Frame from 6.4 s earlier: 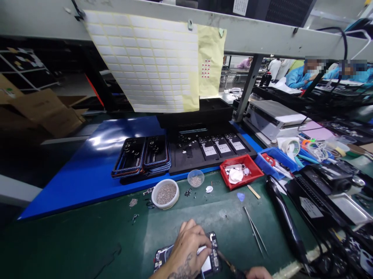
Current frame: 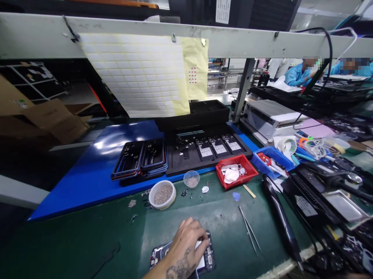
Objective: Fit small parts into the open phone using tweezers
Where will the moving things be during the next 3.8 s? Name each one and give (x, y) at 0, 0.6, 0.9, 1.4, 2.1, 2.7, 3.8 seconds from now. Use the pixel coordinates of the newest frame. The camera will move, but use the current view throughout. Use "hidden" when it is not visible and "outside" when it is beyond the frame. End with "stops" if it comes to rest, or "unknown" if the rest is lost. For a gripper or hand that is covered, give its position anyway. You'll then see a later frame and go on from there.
metal tweezers: (249, 229) (249, 229) (249, 229) (249, 229) (231, 242) (226, 236) (242, 242)

